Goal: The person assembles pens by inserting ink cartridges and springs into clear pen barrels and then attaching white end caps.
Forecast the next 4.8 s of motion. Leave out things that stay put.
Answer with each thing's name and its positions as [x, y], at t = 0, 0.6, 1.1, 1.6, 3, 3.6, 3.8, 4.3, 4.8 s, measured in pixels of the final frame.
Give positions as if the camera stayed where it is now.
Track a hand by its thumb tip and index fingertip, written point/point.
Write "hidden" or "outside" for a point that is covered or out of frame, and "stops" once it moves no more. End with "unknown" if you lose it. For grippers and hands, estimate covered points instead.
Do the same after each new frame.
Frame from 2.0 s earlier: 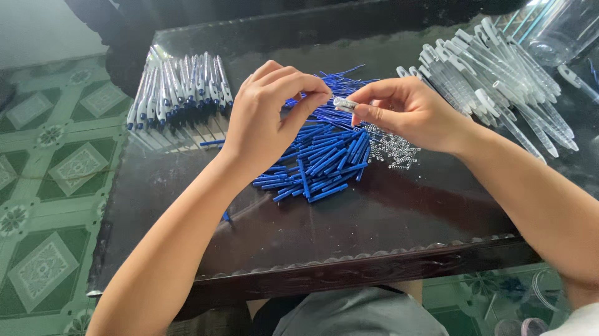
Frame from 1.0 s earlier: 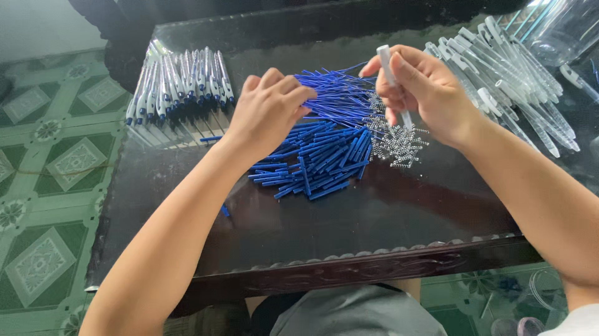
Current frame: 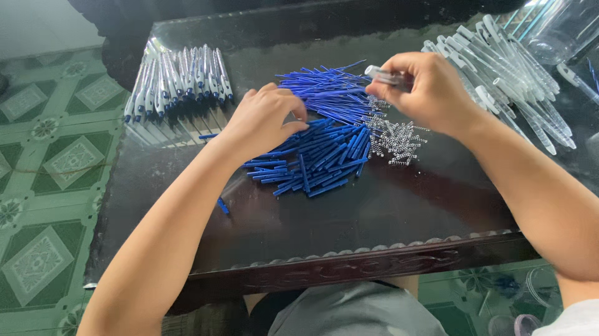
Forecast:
clear pen barrel with white clip: [391, 78] [392, 81] [393, 80] [390, 82] [398, 70] [398, 72] [380, 85] [370, 95] [369, 93]
thin blue ink cartridge: hidden hidden [305, 102] [326, 105] [330, 81] [336, 85] [343, 91] [370, 95] [371, 93]
left hand: [306, 126]/[301, 121] [295, 110]/[293, 108] [297, 105]/[294, 104] [307, 109]/[306, 108] [305, 95]/[311, 87] [307, 99]/[313, 92] [309, 103]/[319, 94] [329, 127]/[343, 81] [325, 106]/[293, 113]
right hand: [365, 91]/[381, 94] [373, 92]/[388, 100] [372, 92]/[388, 100] [365, 92]/[382, 90] [389, 70]/[373, 70] [392, 74]/[368, 66] [374, 87]/[357, 73] [355, 105]/[356, 80] [355, 103]/[359, 87]

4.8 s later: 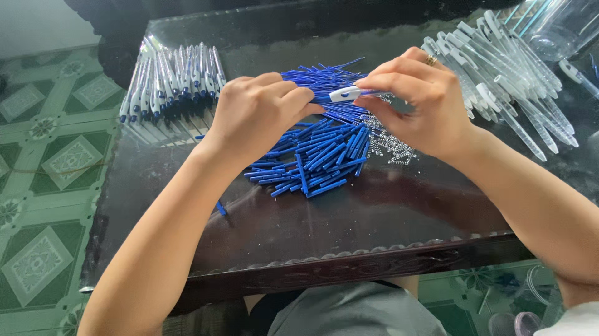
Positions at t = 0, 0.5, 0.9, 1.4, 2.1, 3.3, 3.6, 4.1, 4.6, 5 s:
clear pen barrel with white clip: [369, 91] [363, 101] [361, 102] [348, 115] [164, 64] hidden hidden hidden hidden hidden
clear pen barrel with white clip: hidden hidden hidden [414, 79] [414, 79] [394, 83] [399, 92] [364, 105] [348, 97] [358, 106]
thin blue ink cartridge: [371, 91] [365, 101] [363, 102] [351, 114] hidden hidden hidden hidden hidden hidden
left hand: [324, 105]/[291, 112] [334, 114]/[295, 122] [334, 113]/[301, 117] [337, 119]/[328, 121] [173, 68]/[169, 78] [230, 53]/[219, 69] [239, 62]/[228, 79] [334, 126]/[338, 105] [322, 98]/[326, 98] [327, 104]/[330, 100]
right hand: [354, 102]/[358, 86] [350, 107]/[354, 97] [349, 106]/[353, 98] [341, 121]/[346, 100] [387, 69]/[392, 49] [379, 102]/[388, 97] [392, 102]/[396, 108] [358, 124]/[368, 124] [358, 103]/[345, 102] [350, 114]/[339, 101]

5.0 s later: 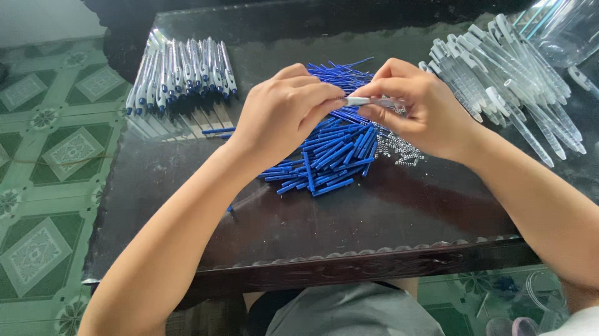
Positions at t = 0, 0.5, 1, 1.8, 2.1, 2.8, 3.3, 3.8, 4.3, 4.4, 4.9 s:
clear pen barrel with white clip: [379, 102] [384, 90] [400, 73] [386, 90] [389, 85] [394, 78] [384, 85] [385, 89] [377, 93] [376, 96] [372, 99]
thin blue ink cartridge: hidden hidden hidden hidden hidden [305, 95] [325, 90] [331, 91] [347, 94] [371, 96] [377, 99]
left hand: [339, 101]/[342, 98] [296, 96]/[289, 89] [276, 72]/[277, 70] [294, 76]/[301, 76] [304, 112]/[302, 80] [286, 93]/[282, 93] [296, 95]/[290, 95] [295, 104]/[292, 97] [316, 99]/[324, 95] [326, 101]/[334, 96] [335, 113]/[332, 104]
right hand: [361, 112]/[350, 99] [371, 91]/[359, 88] [393, 79]/[381, 68] [377, 96]/[354, 79] [399, 94]/[362, 79] [397, 87]/[375, 72] [389, 91]/[367, 77] [398, 86]/[368, 82] [377, 95]/[357, 75] [370, 103]/[356, 79] [361, 104]/[356, 82]

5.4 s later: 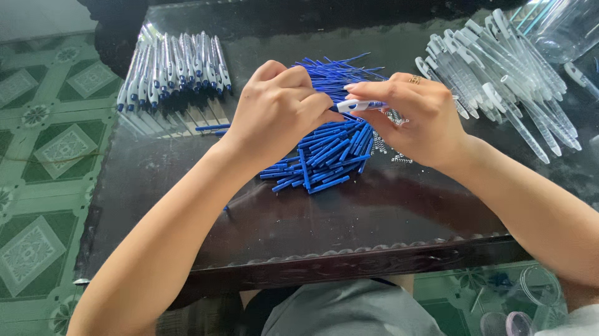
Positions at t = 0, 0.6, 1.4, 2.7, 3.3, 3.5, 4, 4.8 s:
clear pen barrel with white clip: [373, 105] [368, 107] [114, 19] [133, 65] hidden hidden hidden hidden
clear pen barrel with white clip: [440, 87] [440, 87] [440, 87] hidden [429, 86] [412, 76] [419, 81] [374, 111]
thin blue ink cartridge: [374, 105] [370, 107] [115, 18] hidden hidden hidden hidden hidden
left hand: [343, 112]/[311, 114] [347, 116]/[316, 118] [108, 33]/[102, 50] [133, 57]/[122, 86] [167, 38]/[156, 53] [205, 37]/[194, 50] [225, 53]/[214, 67] [345, 123]/[337, 127]
right hand: [356, 109]/[353, 92] [358, 107]/[353, 97] [388, 62]/[404, 10] [407, 53]/[409, 31] [428, 88]/[425, 75] [408, 80]/[413, 92] [399, 91]/[407, 97] [351, 120]/[359, 120]

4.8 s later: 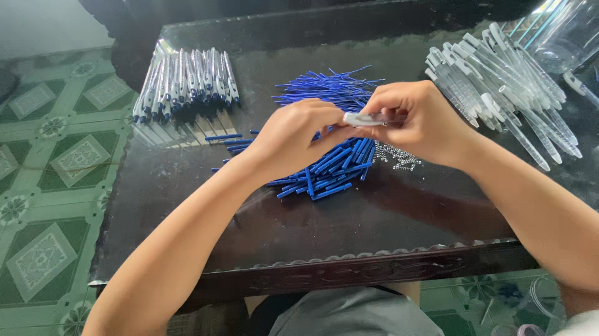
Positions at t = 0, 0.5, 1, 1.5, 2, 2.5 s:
clear pen barrel with white clip: [374, 120] [376, 103] [374, 106] [377, 101] [381, 98] [384, 104]
left hand: [349, 132]/[341, 136] [335, 106]/[326, 117] [331, 103]/[325, 115] [306, 116]/[302, 111] [297, 116]/[300, 115] [289, 98]/[282, 106]
right hand: [355, 129]/[363, 129] [358, 104]/[355, 107] [357, 112]/[353, 109] [365, 109]/[352, 85] [368, 107]/[355, 91] [371, 116]/[355, 103]

